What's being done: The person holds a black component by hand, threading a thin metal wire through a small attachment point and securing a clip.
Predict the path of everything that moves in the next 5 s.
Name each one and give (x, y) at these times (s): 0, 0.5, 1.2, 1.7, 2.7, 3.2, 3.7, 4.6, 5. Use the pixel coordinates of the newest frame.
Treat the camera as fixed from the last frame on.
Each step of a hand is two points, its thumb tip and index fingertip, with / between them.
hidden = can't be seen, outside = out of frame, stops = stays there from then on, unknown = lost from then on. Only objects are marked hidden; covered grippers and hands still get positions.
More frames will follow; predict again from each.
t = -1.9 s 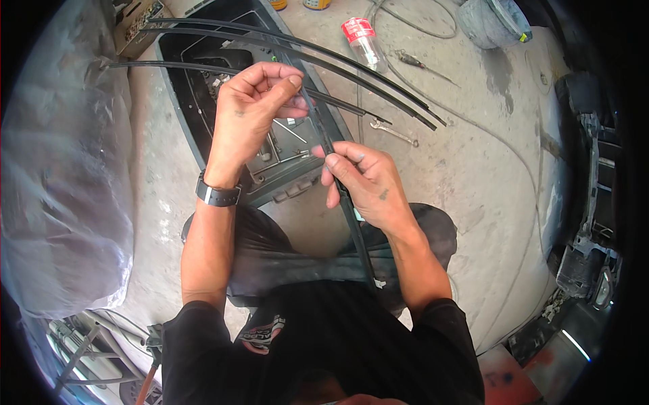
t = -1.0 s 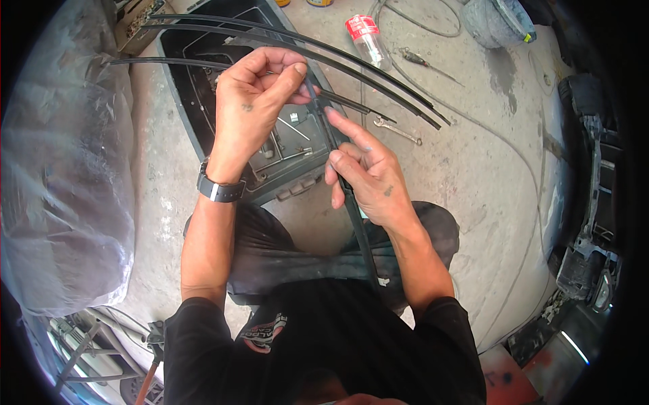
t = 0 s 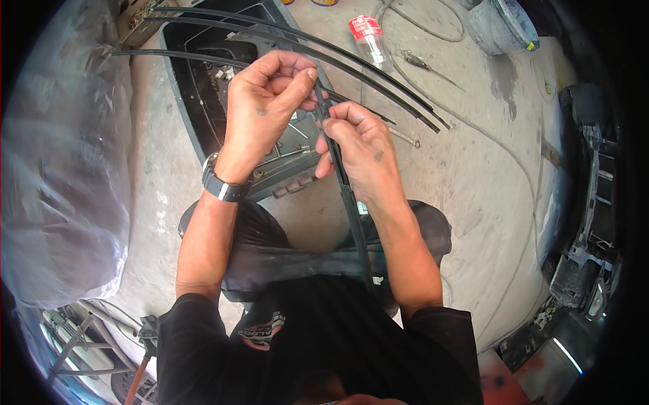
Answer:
left hand: (313, 72)/(315, 66) (317, 94)/(318, 83) (321, 96)/(319, 75) (323, 104)/(322, 82) (322, 110)/(316, 89) (322, 109)/(318, 89) (322, 111)/(317, 92) (326, 105)/(340, 109) (323, 107)/(333, 109)
right hand: (327, 122)/(321, 125) (327, 124)/(325, 128) (327, 126)/(322, 129) (329, 129)/(322, 128) (329, 136)/(321, 140) (327, 132)/(320, 139) (325, 134)/(318, 140) (342, 124)/(333, 127) (338, 131)/(331, 137)

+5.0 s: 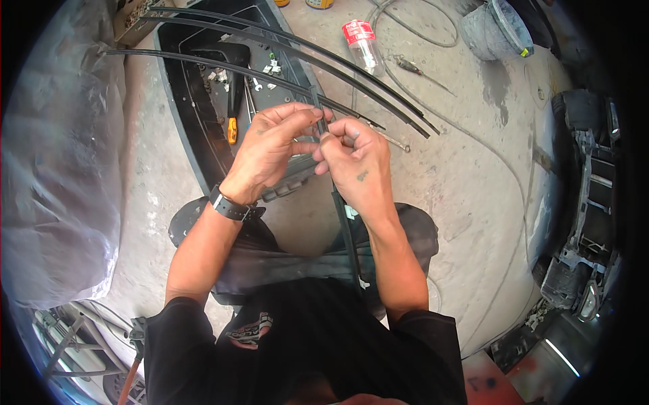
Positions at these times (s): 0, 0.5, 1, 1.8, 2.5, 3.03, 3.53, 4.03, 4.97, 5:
black trim strip with white clips: (338, 194) (336, 197) (343, 198) (352, 206) (356, 206) (360, 212) stops
left hand: (313, 112)/(323, 115) (315, 118)/(322, 120) (323, 123)/(331, 126) (331, 130)/(342, 133) (349, 153)/(354, 156) (352, 160)/(360, 161) (354, 165)/(362, 166) (350, 172)/(357, 165) (361, 178)/(367, 174) (361, 178)/(366, 174)
right hand: (328, 136)/(321, 142) (331, 146)/(326, 151) (356, 92)/(345, 92) (337, 118)/(341, 126) (342, 122)/(347, 123) (354, 134)/(346, 119) (356, 140)/(349, 123) (352, 143)/(343, 131) (361, 142)/(349, 138) (360, 142)/(349, 138)

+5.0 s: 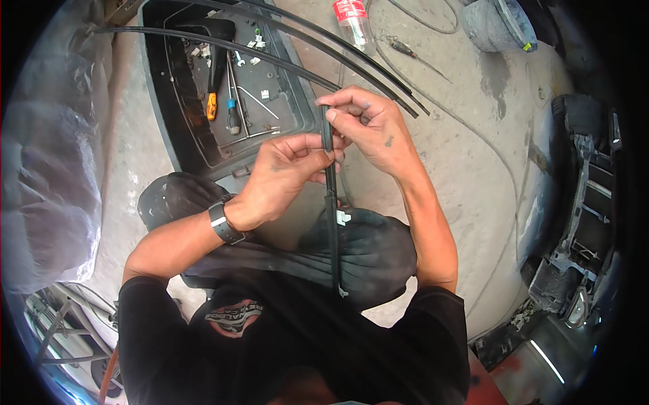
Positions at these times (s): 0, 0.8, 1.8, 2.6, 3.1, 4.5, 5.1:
black trim strip with white clips: (332, 196) (330, 197) (332, 206) (311, 183) (332, 195) (248, 153) (271, 166)
left hand: (333, 153)/(340, 149) (328, 155)/(341, 152) (315, 134)/(328, 140) (291, 99)/(299, 101) (333, 125)/(330, 134) (255, 95)/(259, 106) (259, 101)/(280, 99)
right hand: (332, 113)/(321, 109) (338, 113)/(325, 99) (336, 123)/(326, 118) (459, 126)/(447, 130) (341, 177)/(342, 184) (268, 100)/(269, 98) (261, 99)/(262, 102)

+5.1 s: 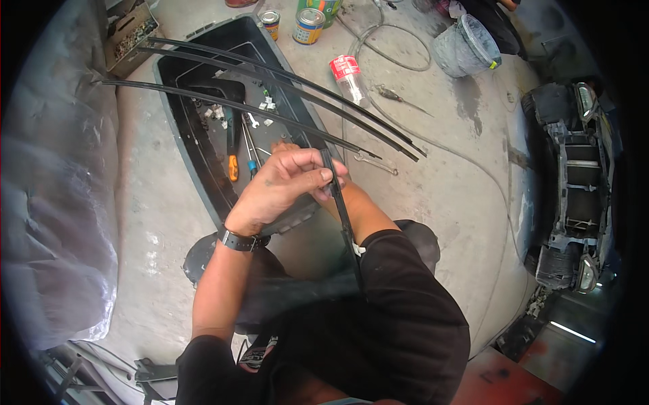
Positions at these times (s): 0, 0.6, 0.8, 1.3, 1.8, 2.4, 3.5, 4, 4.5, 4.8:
black trim strip with white clips: (345, 223) (340, 223) (343, 221) (337, 225) (346, 229) (366, 226) (373, 235) stops
forked metal clip removal tool: (267, 153) hidden hidden hidden (356, 181) (368, 176) (375, 180) (399, 182) (390, 174) (400, 172)
left hand: (330, 173)/(343, 169) (319, 172)/(327, 160) (323, 169)/(328, 161) (316, 163)/(311, 165) (323, 169)/(317, 168) (343, 173)/(353, 161) (363, 196)/(356, 196) (361, 189)/(351, 190) (363, 198)/(357, 197) (362, 198)/(359, 194)
right hand: (278, 157)/(279, 159) (273, 163)/(275, 166) (269, 162)/(271, 165) (308, 166)/(308, 172) (343, 191)/(336, 195) (361, 192)/(353, 198) (383, 200)/(363, 215) (370, 193)/(372, 170) (364, 184)/(356, 169) (379, 178)/(368, 172)

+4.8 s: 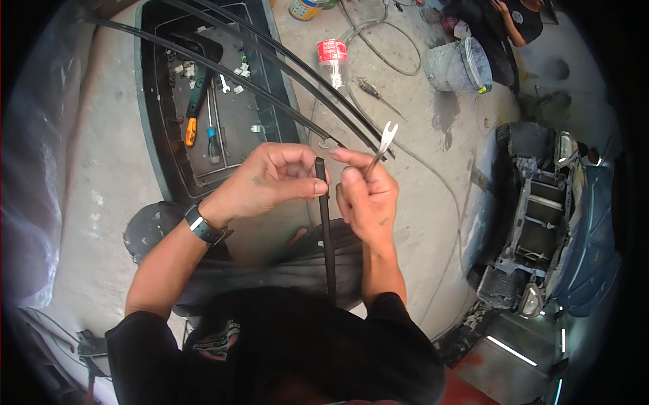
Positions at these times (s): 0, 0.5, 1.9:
forked metal clip removal tool: (370, 168) (327, 194) (326, 192)
left hand: (324, 188)/(321, 183) (303, 199)/(300, 190) (305, 172)/(312, 171)
right hand: (346, 171)/(335, 161) (313, 212)/(298, 215) (315, 202)/(316, 202)

